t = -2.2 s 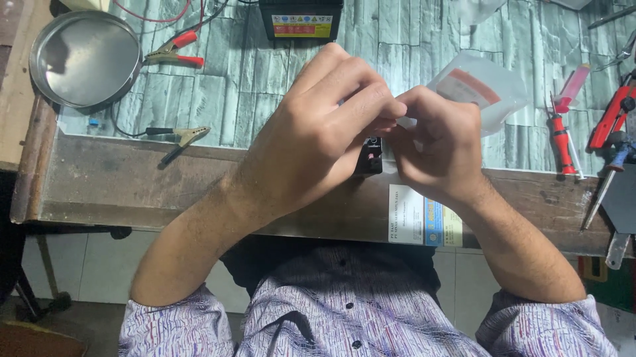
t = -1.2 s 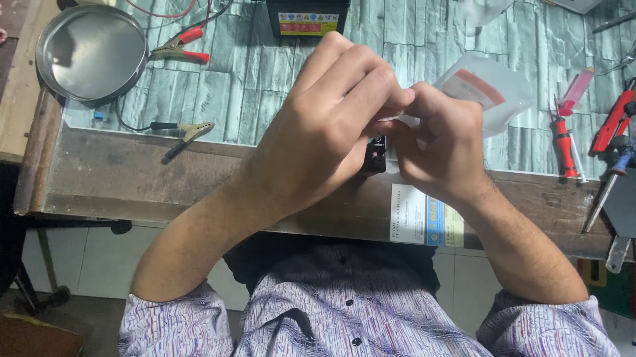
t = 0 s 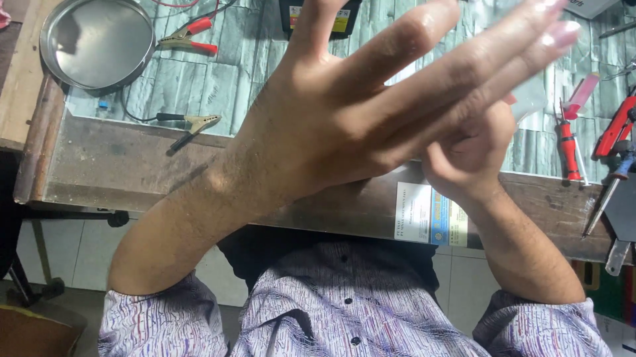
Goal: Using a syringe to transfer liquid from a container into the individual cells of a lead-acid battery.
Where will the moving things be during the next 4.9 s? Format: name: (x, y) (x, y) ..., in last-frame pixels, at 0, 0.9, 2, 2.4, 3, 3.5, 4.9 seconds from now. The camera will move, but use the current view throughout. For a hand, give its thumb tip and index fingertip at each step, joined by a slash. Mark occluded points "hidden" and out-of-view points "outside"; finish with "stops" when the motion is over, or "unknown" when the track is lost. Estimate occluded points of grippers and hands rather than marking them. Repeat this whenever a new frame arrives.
left hand: (462, 49)/(502, 41) (430, 98)/(468, 70) (410, 93)/(435, 83) (425, 98)/(437, 87) (465, 12)/(491, 54) (437, 20)/(480, 59) (442, 51)/(467, 61)
right hand: (426, 121)/(434, 127) (430, 116)/(434, 120) (404, 111)/(414, 117) (408, 112)/(414, 121) (427, 124)/(424, 125) (419, 124)/(423, 125) (406, 110)/(407, 124)

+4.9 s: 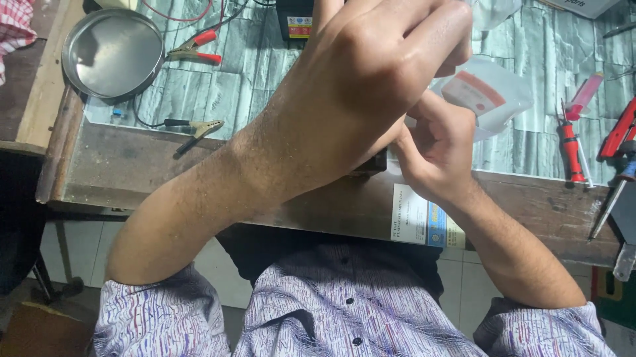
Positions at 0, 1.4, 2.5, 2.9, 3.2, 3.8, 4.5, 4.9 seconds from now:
clear plastic syringe with white plunger: (409, 121) hidden (413, 117) outside outside (594, 105) hidden hidden
left hand: (410, 56)/(428, 65) (401, 49)/(437, 63) (462, 73)/(453, 26) (436, 82)/(421, 56) (448, 103)/(432, 83) (527, 96)/(548, 64) outside outside
right hand: (392, 113)/(395, 126) (410, 130)/(400, 130) (415, 127)/(403, 122) outside unknown

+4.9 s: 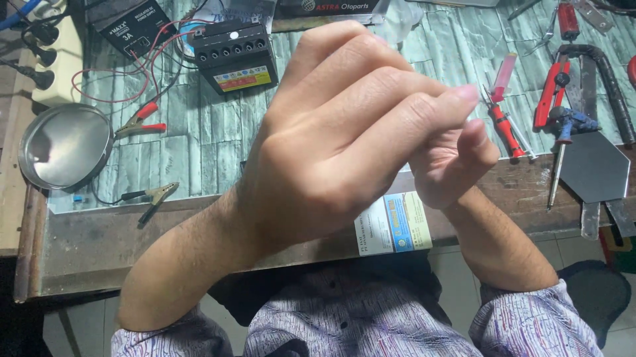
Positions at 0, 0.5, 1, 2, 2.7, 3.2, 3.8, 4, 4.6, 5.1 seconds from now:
clear plastic syringe with white plunger: hidden hidden hidden hidden (373, 146) (355, 149) (349, 148) (349, 148) (345, 151) (343, 149)
left hand: (477, 130)/(465, 104) (420, 122)/(414, 129) (479, 132)/(463, 141) (446, 173)/(451, 136) (302, 196)/(297, 195) (290, 188)/(289, 187) (287, 190)/(276, 193) (280, 188)/(264, 192) (274, 203)/(281, 201) (270, 184)/(281, 195)
right hand: (458, 134)/(406, 145) (465, 121)/(416, 155) (468, 122)/(424, 149) (461, 128)/(411, 145) (378, 141)/(346, 135) (367, 126)/(336, 134) (358, 144)/(366, 116) (356, 144)/(373, 114) (354, 135)/(364, 123) (351, 135)/(363, 128)

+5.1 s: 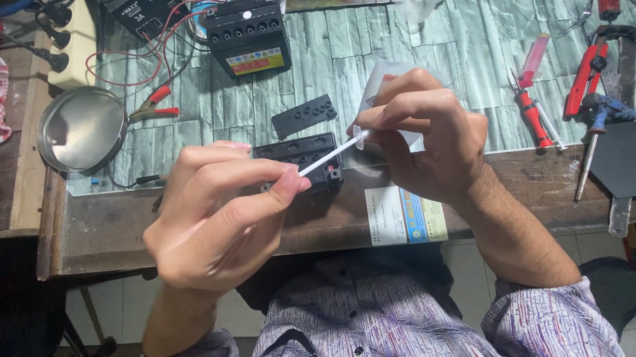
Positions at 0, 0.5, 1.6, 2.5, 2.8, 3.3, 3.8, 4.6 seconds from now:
clear plastic syringe with white plunger: (362, 137) (359, 138) (533, 63) (508, 45) (510, 42) (514, 37) (515, 44) (501, 66)
left hand: (284, 171)/(296, 183) (303, 169)/(306, 175) (429, 92)/(428, 62) (427, 91)/(431, 94) (432, 85)/(427, 80) (438, 90)/(434, 86) (432, 97)/(423, 98) (420, 101)/(407, 104)
right hand: (370, 122)/(384, 114) (358, 127)/(365, 123) outside/(524, 28) (568, 21)/(516, 42) (576, 13)/(508, 81) (603, 1)/(524, 70) (575, 26)/(521, 72) (559, 28)/(519, 84)

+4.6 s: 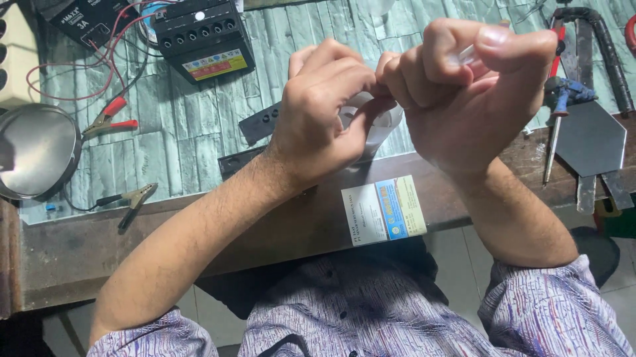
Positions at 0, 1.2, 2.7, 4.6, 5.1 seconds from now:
clear plastic syringe with white plunger: (455, 61) (452, 47) (472, 54) (391, 69) (257, 152)
left hand: (382, 99)/(368, 104) (396, 83)/(388, 83) (406, 80)/(394, 88) (349, 110)/(338, 106) (264, 166)/(258, 157)
right hand: (504, 23)/(474, 79) (531, 5)/(477, 21) (613, 15)/(554, 12) (435, 37)/(428, 31) (246, 147)/(252, 134)

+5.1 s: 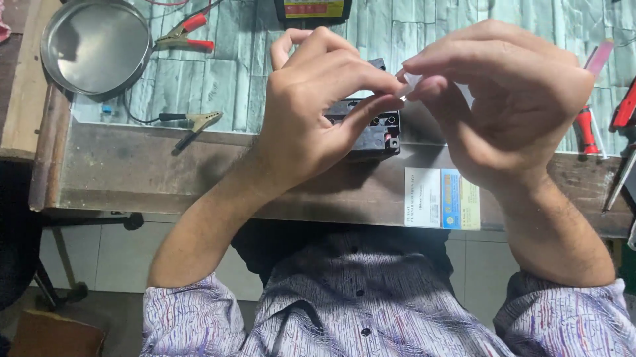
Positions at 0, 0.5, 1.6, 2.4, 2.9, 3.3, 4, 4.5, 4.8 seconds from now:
clear plastic syringe with white plunger: (410, 85) (394, 86) (385, 89) (383, 91) (384, 89) (401, 84) (404, 80) (399, 81) (406, 79)
left hand: (409, 103)/(398, 94) (394, 100)/(384, 95) (381, 106)/(371, 103) (379, 99)/(372, 103) (375, 97)/(372, 103) (375, 98)/(369, 108) (381, 99)/(369, 107) (375, 97)/(371, 107) (375, 107)/(371, 108)
right hand: (418, 72)/(410, 65) (407, 72)/(400, 66) (389, 69)/(391, 67) unknown

